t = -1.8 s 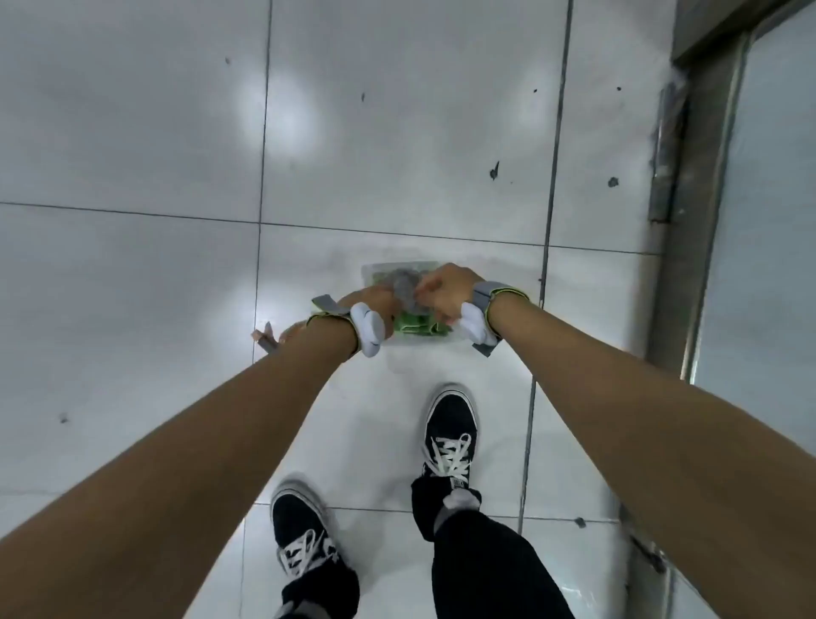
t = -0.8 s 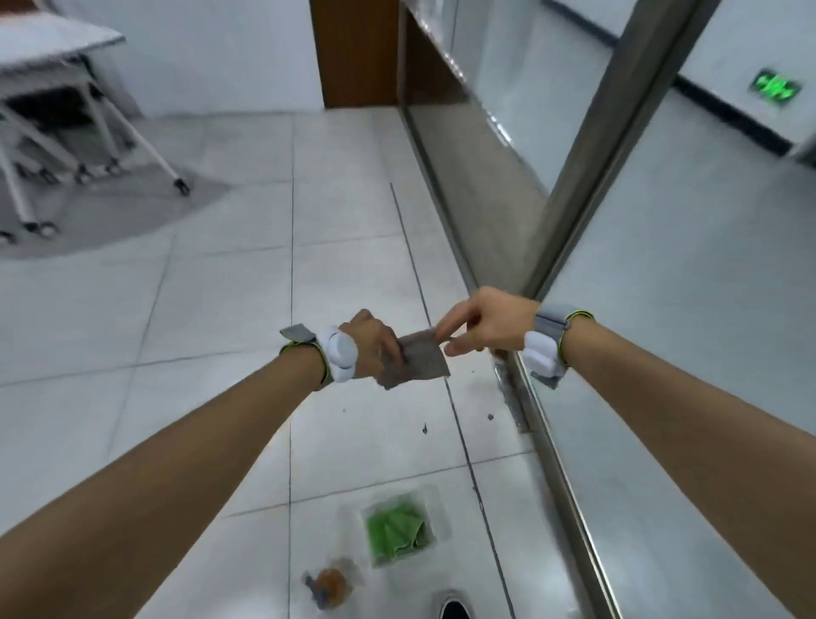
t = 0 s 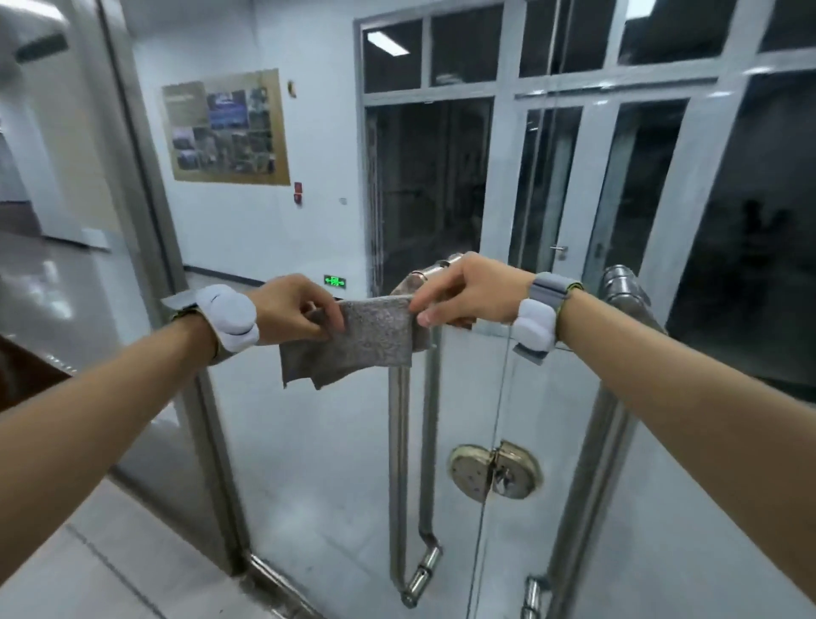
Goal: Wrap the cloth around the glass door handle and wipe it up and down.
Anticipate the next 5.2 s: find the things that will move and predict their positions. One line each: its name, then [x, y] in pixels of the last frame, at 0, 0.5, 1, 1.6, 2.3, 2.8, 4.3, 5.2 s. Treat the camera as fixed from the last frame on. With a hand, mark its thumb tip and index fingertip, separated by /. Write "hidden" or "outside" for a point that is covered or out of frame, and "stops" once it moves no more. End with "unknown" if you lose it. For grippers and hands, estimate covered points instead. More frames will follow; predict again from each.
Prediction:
gray cloth: [358, 338] [616, 359] [649, 371] [639, 377] [602, 512] [579, 572] [598, 508] [593, 538]
left hand: [322, 332]/[339, 335] [595, 354]/[588, 355] [647, 367]/[638, 361] [631, 380]/[642, 362] [609, 518]/[615, 502] [585, 584]/[574, 571] [599, 521]/[596, 503] [591, 544]/[594, 523]
right hand: [428, 319]/[419, 314] [706, 328]/[695, 330] [680, 366]/[656, 358] [652, 367]/[641, 363] [608, 505]/[604, 497] [589, 578]/[582, 564] [605, 510]/[593, 492] [604, 540]/[594, 525]

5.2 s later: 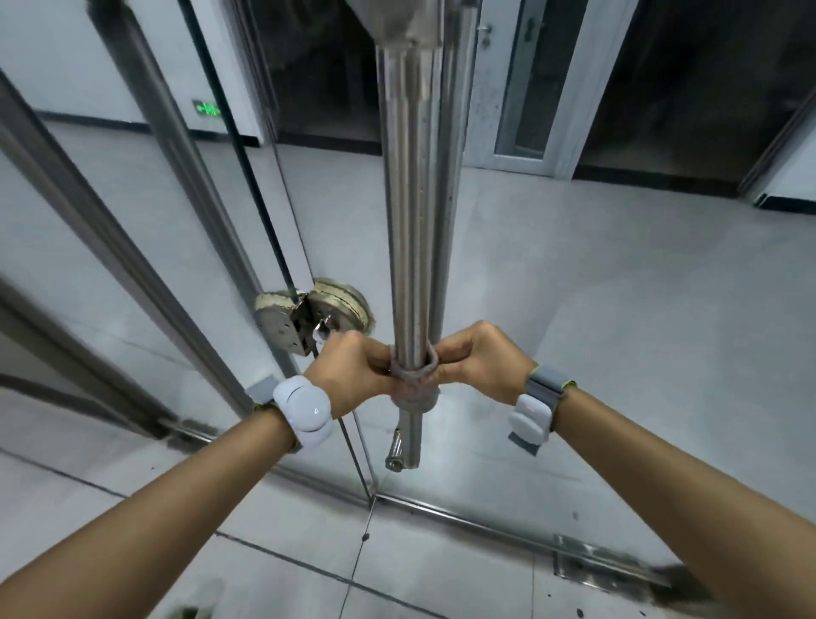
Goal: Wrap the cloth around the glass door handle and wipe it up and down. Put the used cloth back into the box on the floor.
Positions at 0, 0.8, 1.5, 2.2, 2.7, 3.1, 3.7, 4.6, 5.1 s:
gray cloth: [414, 383] [119, 299] [4, 133] [196, 365] [212, 390] [99, 243] outside outside outside
left hand: [407, 391]/[415, 366] [74, 272]/[79, 271] [35, 153]/[6, 130] [199, 374]/[199, 361] [218, 392]/[219, 371] [102, 257]/[86, 244] outside outside outside
right hand: [429, 381]/[421, 367] [150, 266]/[168, 278] outside/[6, 97] [201, 364]/[202, 359] [214, 389]/[208, 383] [111, 241]/[129, 243] outside outside outside

